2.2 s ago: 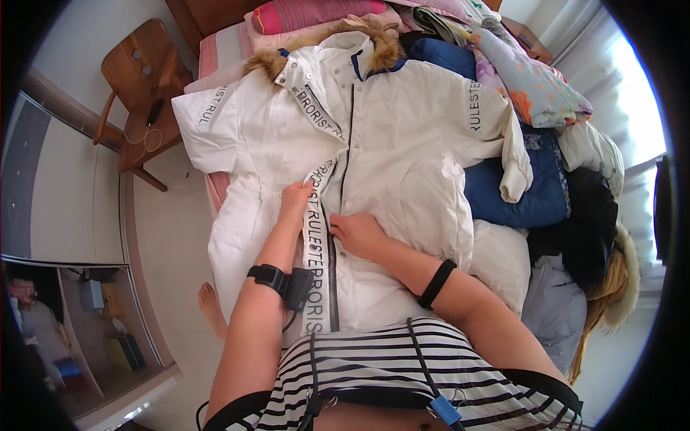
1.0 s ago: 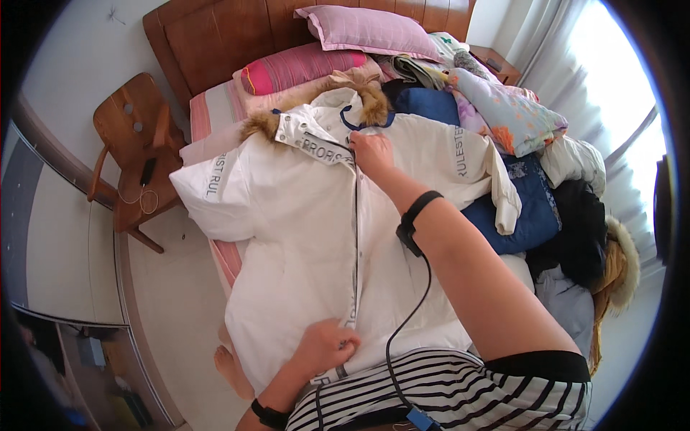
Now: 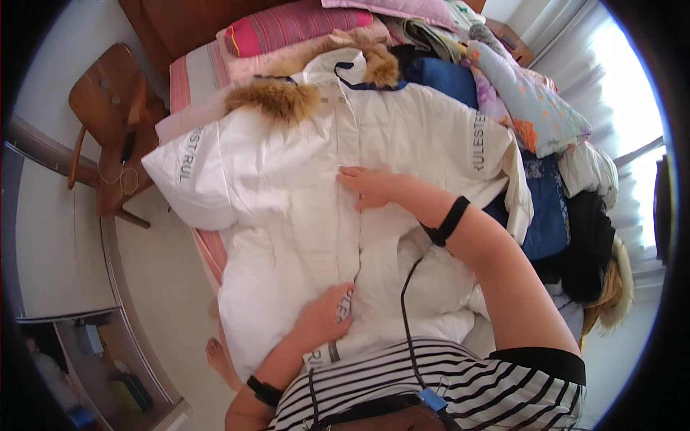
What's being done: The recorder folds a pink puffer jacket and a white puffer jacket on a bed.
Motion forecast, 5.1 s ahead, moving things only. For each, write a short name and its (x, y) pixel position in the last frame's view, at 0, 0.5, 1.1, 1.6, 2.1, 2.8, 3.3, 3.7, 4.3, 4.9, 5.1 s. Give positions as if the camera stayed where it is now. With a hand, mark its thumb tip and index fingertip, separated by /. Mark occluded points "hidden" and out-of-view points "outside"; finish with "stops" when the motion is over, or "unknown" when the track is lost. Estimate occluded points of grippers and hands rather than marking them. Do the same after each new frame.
white puffer jacket with fur-trimmed hood: (347, 207) (349, 240) (348, 250) (349, 260) (341, 254) (335, 255) (340, 256) (348, 247) (343, 213) (342, 221) (341, 222)
left hand: (351, 319)/(351, 293) (305, 339)/(302, 322) (203, 326)/(201, 311) (224, 364)/(204, 332) (245, 373)/(231, 346) (324, 330)/(330, 303) (296, 324)/(318, 309) (363, 349)/(365, 319) (165, 217)/(183, 225) (116, 191)/(126, 179) (108, 188)/(109, 178)
right hand: (350, 189)/(340, 165) (481, 186)/(462, 168) (450, 287)/(469, 253) (468, 279)/(451, 268) (449, 334)/(439, 319) (426, 346)/(424, 325) (404, 349)/(397, 316) (443, 365)/(439, 357) (516, 184)/(518, 177) (576, 187)/(573, 177) (571, 191)/(567, 182)

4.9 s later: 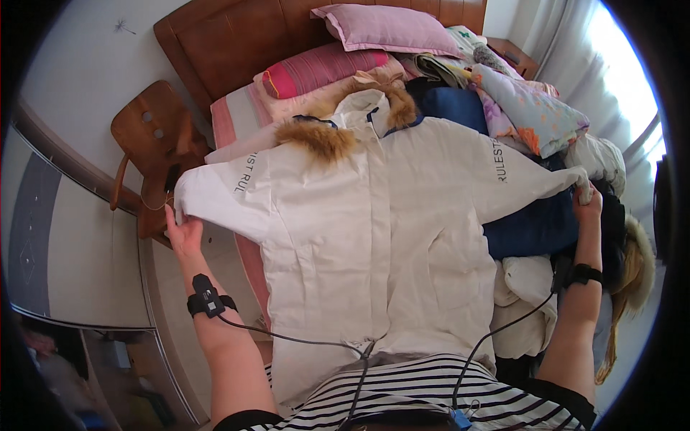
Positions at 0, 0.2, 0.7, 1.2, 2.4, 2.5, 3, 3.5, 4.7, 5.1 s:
white puffer jacket with fur-trimmed hood: (379, 235) (383, 232) (396, 229) (382, 226) (351, 214) (348, 217) (351, 219) (345, 220) (348, 221) (361, 219)
left hand: (169, 209)/(177, 200) (164, 203)/(162, 197) (379, 210)/(395, 189) (358, 196)/(366, 181) (274, 217)/(269, 212) (282, 241)/(276, 236) (277, 252)/(275, 247) (278, 253)/(275, 247) (351, 231)/(346, 211) (326, 236)/(314, 211)
right hand: (586, 181)/(581, 173) (581, 186)/(576, 178) (583, 179)/(577, 175) (421, 176)/(417, 165) (324, 162)/(332, 147) (314, 167)/(318, 158) (281, 139)/(285, 146) (275, 152)/(288, 156) (299, 166)/(307, 157) (393, 163)/(399, 159)

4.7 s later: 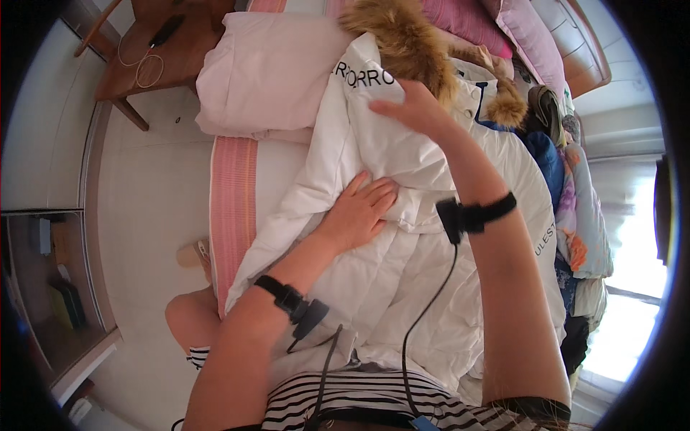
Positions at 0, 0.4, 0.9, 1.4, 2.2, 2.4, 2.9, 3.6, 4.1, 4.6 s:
white puffer jacket with fur-trimmed hood: (401, 226) (411, 226) (432, 229) (431, 240) (422, 257) (411, 248) (406, 222) (411, 249) (414, 311) (427, 378)
left hand: (383, 224)/(393, 197) (354, 219)/(359, 178) (383, 148)/(397, 108) (377, 217)/(388, 185) (323, 251)/(320, 218) (363, 233)/(368, 201) (382, 187)/(389, 150) (274, 282)/(283, 249) (235, 396)/(229, 366) (241, 392)/(276, 387)
right hand: (374, 105)/(383, 97) (467, 173)/(474, 172) (560, 278)/(558, 274) (550, 322)/(535, 318) (431, 230)/(441, 200) (459, 203)/(476, 171) (445, 200)/(469, 172) (454, 314)/(462, 283) (412, 419)/(415, 400) outside

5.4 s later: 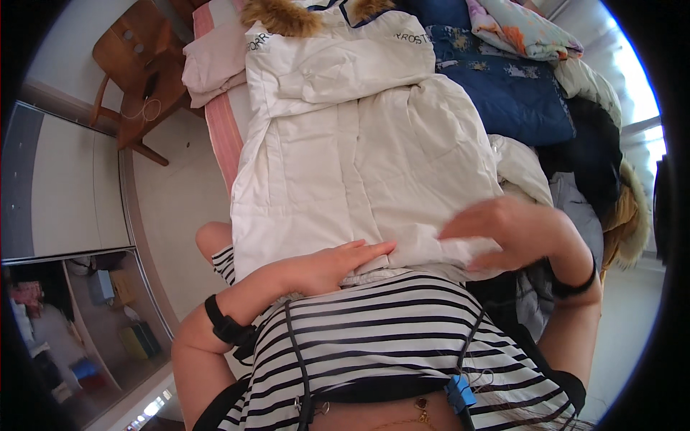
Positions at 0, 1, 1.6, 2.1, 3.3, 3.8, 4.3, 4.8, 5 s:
white puffer jacket with fur-trimmed hood: (354, 129) (358, 90) (341, 93) (347, 90) (342, 82) (353, 99) (353, 98) (356, 80) (356, 85)
left hand: (364, 300)/(392, 244) (316, 112)/(322, 108) (329, 115)/(323, 110) (307, 135)/(308, 111) (352, 115)/(356, 91) (343, 102)/(334, 81) (301, 104)/(290, 87) (305, 100)/(307, 89) (309, 118)/(311, 110)
right hand: (472, 262)/(441, 236) (468, 141)/(451, 119) (456, 114)/(465, 104) (388, 118)/(388, 95) outside (419, 74)/(413, 69) (391, 37)/(382, 15) (428, 75)/(418, 71) (428, 86)/(413, 75)

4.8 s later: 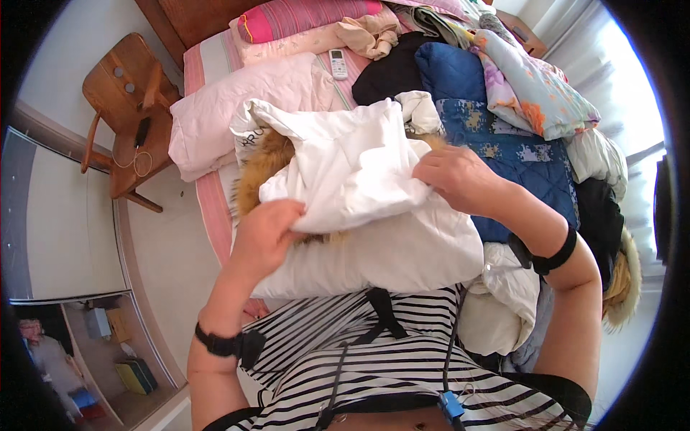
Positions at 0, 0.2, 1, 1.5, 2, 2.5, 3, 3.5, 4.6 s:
white puffer jacket with fur-trimmed hood: (354, 199) (354, 204) (354, 175) (348, 193) (346, 193) (347, 192) (343, 198) (340, 268) (307, 202)
left hand: (298, 226)/(299, 216) (302, 249)/(304, 243) (281, 21)/(271, 17) (294, 216)/(296, 211) (328, 157)/(329, 126) (320, 158)/(321, 134) (253, 284)/(262, 264) (218, 349)/(238, 337) (283, 205)/(274, 178)
right hand: (434, 190)/(424, 188) (432, 199)/(417, 187) (407, 49)/(409, 44) (399, 160)/(383, 134) (377, 178)/(350, 136) (376, 173)/(356, 143) (454, 269)/(431, 239) (508, 242)/(485, 237) (329, 179)/(331, 151)

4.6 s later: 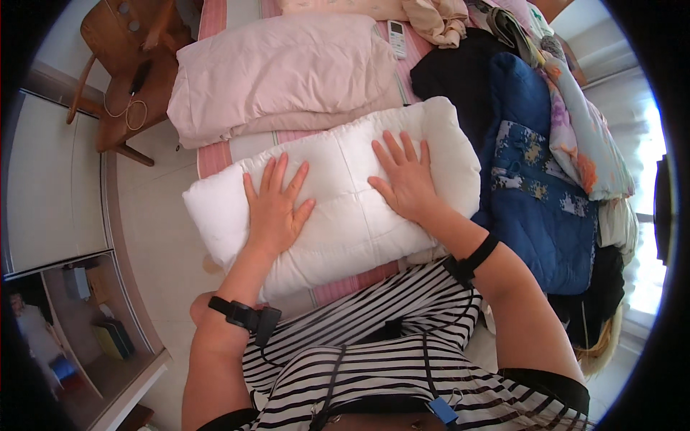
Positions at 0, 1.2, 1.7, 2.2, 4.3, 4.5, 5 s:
white puffer jacket with fur-trimmed hood: (340, 199) (339, 191) (338, 185) (329, 192) (282, 77) (279, 78) (289, 77)
left hand: (312, 201)/(305, 166) (305, 196)/(301, 164) (305, 185)/(298, 154) (242, 231)/(228, 230) (258, 30)/(252, 19) (251, 35)/(247, 23) (222, 51)/(215, 40)
right hand: (373, 180)/(380, 145) (411, 162)/(412, 132) (404, 152)/(411, 123) (430, 153)/(440, 153) unknown

